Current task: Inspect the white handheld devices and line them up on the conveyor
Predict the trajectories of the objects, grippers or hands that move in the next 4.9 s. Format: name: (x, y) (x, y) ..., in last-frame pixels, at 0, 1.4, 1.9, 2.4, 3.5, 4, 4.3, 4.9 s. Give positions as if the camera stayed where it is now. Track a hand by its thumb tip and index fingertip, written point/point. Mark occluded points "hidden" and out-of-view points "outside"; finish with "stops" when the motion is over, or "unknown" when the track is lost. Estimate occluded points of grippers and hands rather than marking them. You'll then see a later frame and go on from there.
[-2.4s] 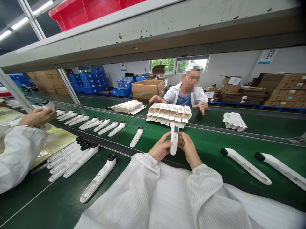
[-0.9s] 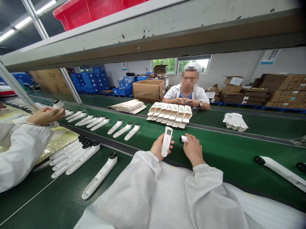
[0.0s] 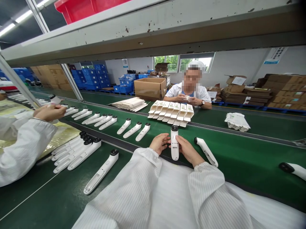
white handheld thermometer: (175, 142) (296, 176) stops
white handheld thermometer: (143, 132) (166, 134) (179, 136) (181, 138) (291, 174) stops
white handheld thermometer: (132, 130) (132, 130) (132, 130) (166, 134) (180, 140) (189, 138) (216, 153) (216, 153)
white handheld thermometer: (124, 126) (124, 126) (124, 126) (124, 126) (166, 135) (176, 137) (182, 135) (185, 143)
white handheld thermometer: hidden (124, 126) (124, 126) (124, 126) (124, 126) (124, 126) (124, 126) (164, 134)
left hand: (168, 135)/(168, 134) (166, 138)/(167, 134) (177, 140)/(176, 134) (163, 139)/(163, 134) (166, 144)/(164, 135) (172, 140)/(174, 134) (182, 147)/(178, 130) (162, 137)/(163, 133)
right hand: (175, 136)/(171, 138) (178, 138)/(175, 136) (178, 136)/(178, 132) (186, 130)/(175, 134) (178, 135)/(175, 136) (188, 142)/(189, 140) (180, 136)/(179, 132) (182, 134)/(179, 140)

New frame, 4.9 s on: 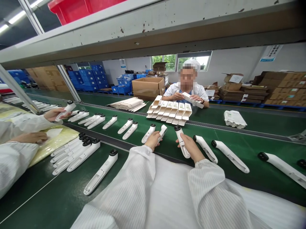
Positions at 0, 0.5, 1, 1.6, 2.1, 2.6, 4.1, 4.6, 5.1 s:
white handheld thermometer: (182, 141) (284, 166) stops
white handheld thermometer: (162, 133) (174, 135) (176, 139) (282, 168) stops
white handheld thermometer: (149, 133) (149, 133) (163, 133) (176, 136) (177, 142) hidden (280, 167) stops
white handheld thermometer: (130, 130) (130, 130) (130, 130) (130, 130) (157, 133) (173, 138) (291, 167) stops
white handheld thermometer: (125, 126) (125, 126) (125, 126) (125, 126) (125, 126) (125, 126) (175, 136) (180, 138) (259, 163)
white handheld thermometer: (110, 122) (110, 122) (110, 122) (110, 122) (110, 122) (110, 122) (151, 126) (160, 132) (173, 135)
left hand: (161, 136)/(162, 133) (172, 135)/(172, 132) (161, 139)/(161, 133) (174, 137)/(172, 132) (157, 140)/(156, 132) (172, 136)/(171, 132) (159, 133)/(157, 126) (157, 133)/(163, 132) (171, 136)/(170, 132)
right hand: (180, 133)/(177, 139) (173, 136)/(173, 133) (177, 133)/(174, 136) (173, 135)/(173, 133) (176, 134)/(174, 138) (173, 136)/(172, 135) (174, 137)/(173, 132) (177, 132)/(175, 136) (174, 136)/(173, 133)

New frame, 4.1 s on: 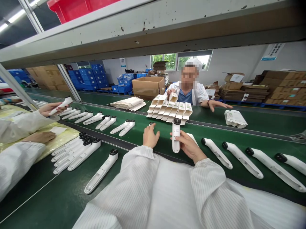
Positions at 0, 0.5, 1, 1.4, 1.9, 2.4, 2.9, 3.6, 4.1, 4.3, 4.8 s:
white handheld thermometer: (176, 135) (181, 138) (261, 162) stops
white handheld thermometer: (151, 125) (161, 131) (173, 134) (175, 138) (181, 138) (221, 152) stops
white handheld thermometer: (127, 128) (127, 128) (127, 128) (146, 127) (159, 133) (174, 135) (175, 139) (221, 151) (287, 168) stops
white handheld thermometer: (120, 127) (120, 127) (120, 127) (120, 127) (120, 127) (120, 127) (157, 130) (169, 136) (173, 139) (174, 140) (180, 139)
white handheld thermometer: hidden hidden (121, 126) (121, 126) (121, 126) (121, 126) (121, 126) (121, 126) (121, 126) (146, 128) (164, 134)
left hand: (159, 132)/(157, 125) (157, 132)/(163, 131) (172, 135)/(170, 132) (151, 131)/(149, 126) (156, 132)/(161, 132) (169, 132)/(170, 132) (154, 137)/(154, 132) (167, 130)/(172, 132) (159, 131)/(160, 129) (147, 135)/(146, 127) (161, 130)/(167, 131)
right hand: (175, 137)/(174, 132) (178, 131)/(175, 135) (174, 135)/(173, 133) (176, 132)/(174, 137) (178, 139)/(179, 141) (171, 136)/(170, 133) (174, 134)/(171, 137) (176, 133)/(174, 132) (173, 133)/(170, 135) (173, 134)/(169, 136) (177, 140)/(178, 141)

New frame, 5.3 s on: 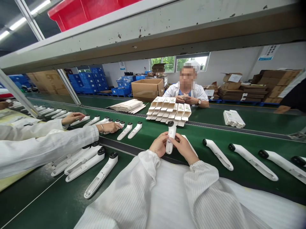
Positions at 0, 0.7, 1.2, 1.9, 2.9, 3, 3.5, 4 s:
white handheld thermometer: (170, 137) (172, 140) (177, 142) (276, 166) stops
white handheld thermometer: (135, 130) (145, 129) (155, 136) (170, 140) (269, 167) stops
white handheld thermometer: (125, 131) (125, 131) (125, 131) (125, 131) (169, 138) (169, 138) (171, 142) (174, 142)
white handheld thermometer: hidden (117, 128) (117, 128) (117, 128) (117, 128) (117, 128) (148, 132) (158, 134)
left hand: (169, 135)/(169, 133) (149, 138)/(147, 136) (154, 135)/(158, 136) (164, 134)/(166, 132) (170, 135)/(169, 132) (168, 134)/(168, 132) (146, 139)/(145, 134) (157, 133)/(160, 131)
right hand: (170, 138)/(169, 135) (173, 134)/(170, 136) (174, 139)/(174, 140) (171, 137)/(170, 135) stops

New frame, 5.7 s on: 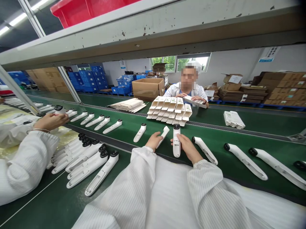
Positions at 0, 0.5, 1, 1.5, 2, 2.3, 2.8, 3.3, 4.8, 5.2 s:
white handheld thermometer: (176, 140) (214, 148) (298, 167) stops
white handheld thermometer: (163, 135) (171, 136) (174, 139) (179, 137) (194, 145) stops
white handheld thermometer: (140, 132) (140, 132) (155, 132) (167, 135) (172, 138) (178, 134) (194, 145) stops
white handheld thermometer: (112, 126) (112, 126) (112, 126) (112, 126) (112, 126) (112, 126) (112, 126) (112, 126) (173, 141) (175, 142)
left hand: (164, 137)/(162, 133) (171, 134)/(170, 131) (155, 142)/(156, 134) (166, 131)/(171, 133) (164, 133)/(165, 131) (163, 132)/(164, 130) (165, 132)/(166, 131) (162, 137)/(164, 136) (171, 131)/(178, 142) (171, 132)/(182, 141)
right hand: (176, 133)/(174, 137) (172, 136)/(171, 134) (175, 133)/(172, 136) (179, 137)/(178, 133) (174, 134)/(171, 136) (174, 140)/(175, 139) (165, 147)/(164, 148) (169, 150)/(169, 153) (177, 131)/(179, 126) (185, 129)/(182, 130)

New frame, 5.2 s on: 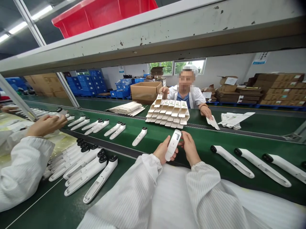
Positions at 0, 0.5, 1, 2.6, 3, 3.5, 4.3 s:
white handheld thermometer: (173, 145) (172, 141) (174, 143) (207, 155) stops
white handheld thermometer: (140, 136) (140, 136) (157, 134) (175, 145) (180, 140) (192, 148) (192, 148)
white handheld thermometer: (118, 131) (118, 131) (118, 131) hidden (163, 141) (169, 144) (178, 140)
white handheld thermometer: (113, 129) (113, 129) (113, 129) (113, 129) (113, 129) (151, 134) (166, 139)
left hand: (170, 135)/(181, 144) (164, 138)/(165, 135) (158, 140)/(157, 134) unknown
right hand: (183, 132)/(180, 132) (173, 137)/(172, 138) (176, 136)/(172, 139) (173, 138)/(172, 140) (179, 141)/(179, 138) (172, 138)/(170, 141) (177, 141)/(176, 137)

